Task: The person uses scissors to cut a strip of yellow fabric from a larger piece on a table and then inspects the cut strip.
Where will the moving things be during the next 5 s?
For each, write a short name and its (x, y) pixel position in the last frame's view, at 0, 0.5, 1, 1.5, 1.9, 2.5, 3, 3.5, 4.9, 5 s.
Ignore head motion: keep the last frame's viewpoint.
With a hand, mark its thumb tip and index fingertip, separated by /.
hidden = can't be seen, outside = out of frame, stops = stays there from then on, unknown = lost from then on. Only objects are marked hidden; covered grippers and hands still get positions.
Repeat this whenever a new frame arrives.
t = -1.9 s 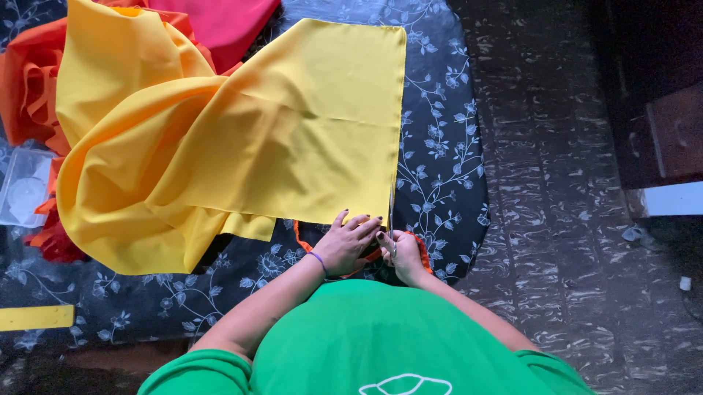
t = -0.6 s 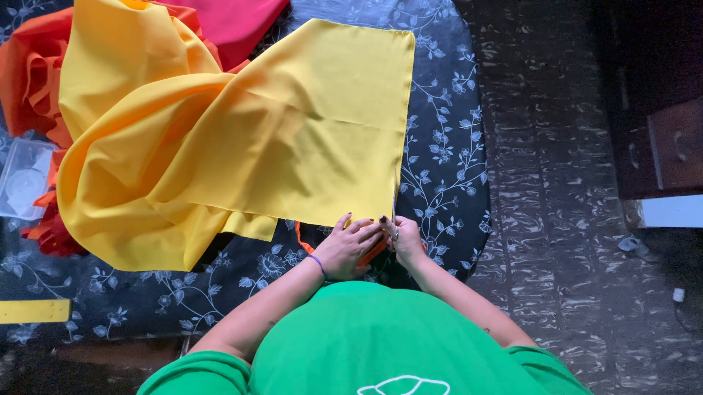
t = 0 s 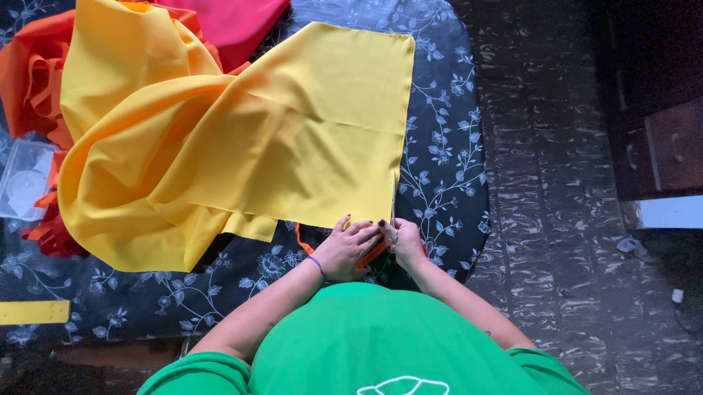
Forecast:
metal scissors: (393, 213) (395, 203) (397, 198) (396, 198) (395, 201) (396, 194) (397, 183) (396, 185) (402, 171) (401, 170)
right hand: (377, 217)/(381, 229) (388, 203)/(384, 218) (386, 196)/(385, 210) (382, 196)/(382, 208) (381, 200)/(382, 209) (385, 193)/(382, 208) (383, 177)/(382, 194) (377, 180)/(380, 194) (389, 169)/(388, 186) (389, 166)/(389, 183)

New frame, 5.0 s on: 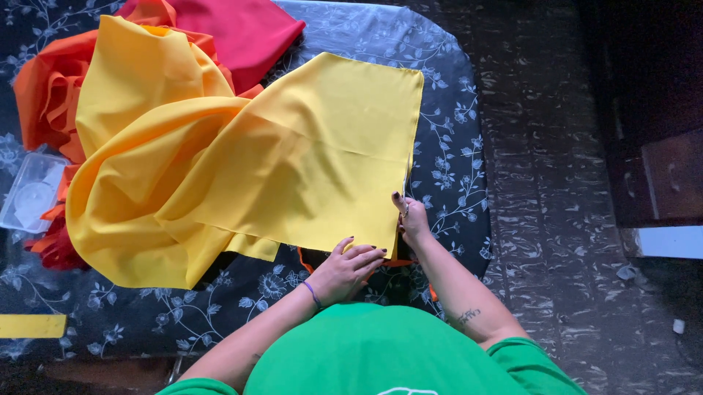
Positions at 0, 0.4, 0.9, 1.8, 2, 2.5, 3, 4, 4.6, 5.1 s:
metal scissors: (404, 193) (404, 190) (402, 193) (404, 182) (405, 179) (404, 172) (404, 172) (405, 171) (407, 160) (406, 161)
large yellow fabric piece: (280, 172) (280, 173) (280, 172) (278, 163) (279, 162) (278, 156) (277, 155) (274, 153) stops
left hand: (368, 283)/(384, 260) (368, 281)/(384, 261) (368, 282)/(384, 261) (364, 240)/(375, 230) (363, 235)/(376, 228) (367, 235)/(381, 231) (366, 231)/(378, 229) (364, 229)/(376, 229) stops
right hand: (392, 189)/(391, 205) (390, 188)/(390, 202) (384, 190)/(386, 201) (392, 184)/(391, 198) (394, 180)/(392, 194) (391, 174)/(393, 191) (390, 172)/(395, 192) (389, 172)/(393, 190) (397, 157)/(401, 177) (395, 155)/(399, 176)

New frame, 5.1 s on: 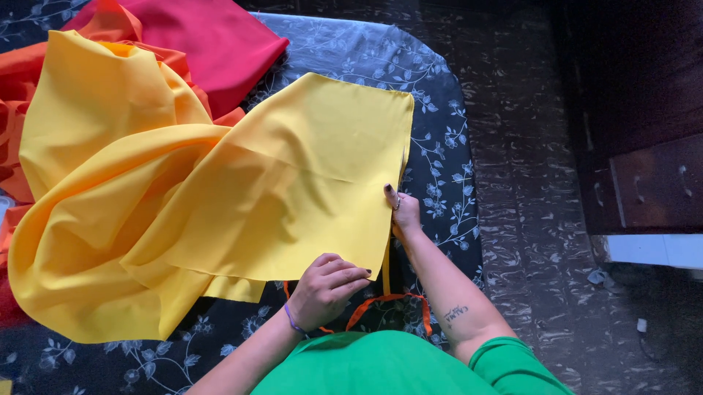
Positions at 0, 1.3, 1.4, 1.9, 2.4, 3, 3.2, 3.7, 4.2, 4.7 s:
metal scissors: (398, 190) (399, 178) (399, 176) (399, 173) (399, 171) (399, 169) (400, 162) (401, 160) (404, 166) (403, 171)
left hand: (359, 284)/(370, 282) (322, 212)/(331, 203) (317, 214)/(323, 198) (354, 270)/(351, 231) (355, 269)/(351, 231) (350, 272)/(355, 241) (350, 273)/(354, 245) (350, 270)/(349, 239) (345, 263)/(342, 233) (357, 237)/(364, 222)
right hand: (387, 185)/(390, 205) (387, 176)/(385, 194) (388, 175)/(385, 193) (385, 171)/(385, 189) (384, 173)/(385, 190) (389, 169)/(386, 184) (389, 164)/(387, 178) (390, 161)/(388, 176) (394, 174)/(393, 180) (392, 184)/(394, 187)

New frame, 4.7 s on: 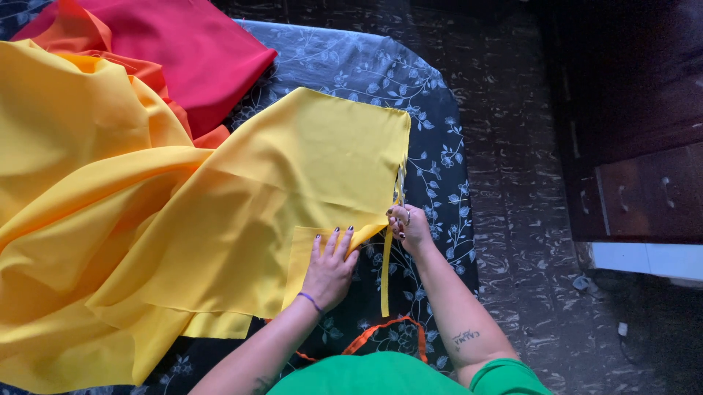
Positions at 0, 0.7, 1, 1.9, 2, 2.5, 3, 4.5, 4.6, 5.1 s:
metal scissors: (400, 195) (401, 191) (400, 186) (398, 185) (399, 184) (399, 182) (401, 174) (405, 160) stops
left hand: (351, 265)/(359, 250) (362, 250)/(372, 236) (365, 251)/(374, 238) (364, 251)/(374, 240) (364, 251)/(374, 240) (365, 250)/(374, 241) (364, 253)/(373, 244) stops
right hand: (388, 209)/(390, 212) (389, 204)/(389, 212) (389, 198)/(391, 204) (384, 193)/(384, 199) (384, 193)/(384, 199) (381, 193)/(383, 197) (387, 175)/(386, 184) (393, 168)/(395, 176) stops

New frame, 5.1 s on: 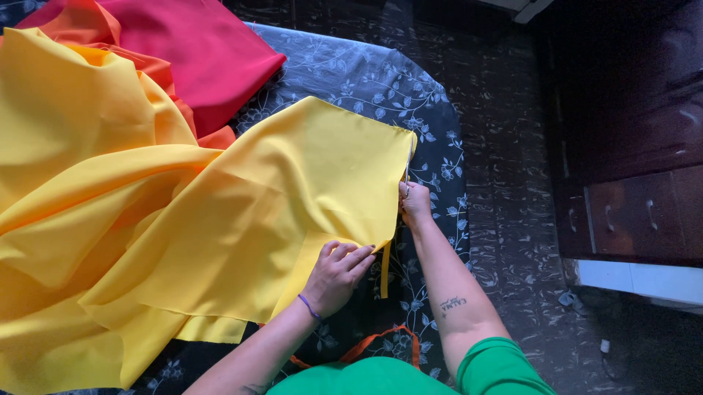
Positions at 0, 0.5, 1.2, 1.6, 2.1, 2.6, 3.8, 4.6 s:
metal scissors: (406, 173) (410, 168) (413, 166) (412, 167) (414, 172) (396, 249) (329, 297) (307, 308)
large yellow fabric piece: (239, 222) (240, 222) (241, 222) (240, 222) (235, 224) (174, 247) (158, 259) (155, 251)
left hand: (364, 265)/(374, 256) (362, 266)/(373, 257) (361, 266)/(371, 257) (362, 265)/(371, 257) (348, 259)/(361, 248) (217, 281)/(196, 248) (122, 371)/(109, 352) (7, 311)/outside
right hand: (395, 182)/(395, 186) (398, 177)/(398, 183) (399, 177)/(403, 182) (398, 179)/(401, 181) (400, 183)/(400, 187) (376, 273)/(389, 267) (329, 331)/(342, 318) (219, 310)/(231, 273)

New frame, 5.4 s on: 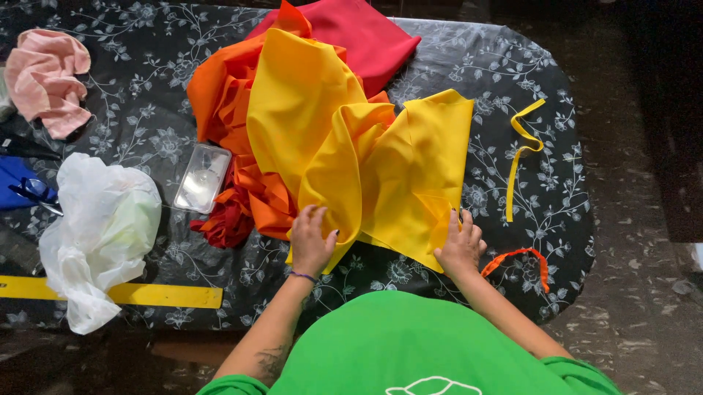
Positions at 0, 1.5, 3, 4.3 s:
large yellow fabric piece: (384, 181) (393, 174) (403, 202) (439, 181)
left hand: (333, 231)/(326, 208) (382, 207)/(389, 193) (394, 208)/(399, 206) (276, 34)/(279, 31)
right hand: (440, 250)/(453, 212) (392, 218)/(389, 220) (425, 195)/(432, 188) (560, 191)/(559, 183)

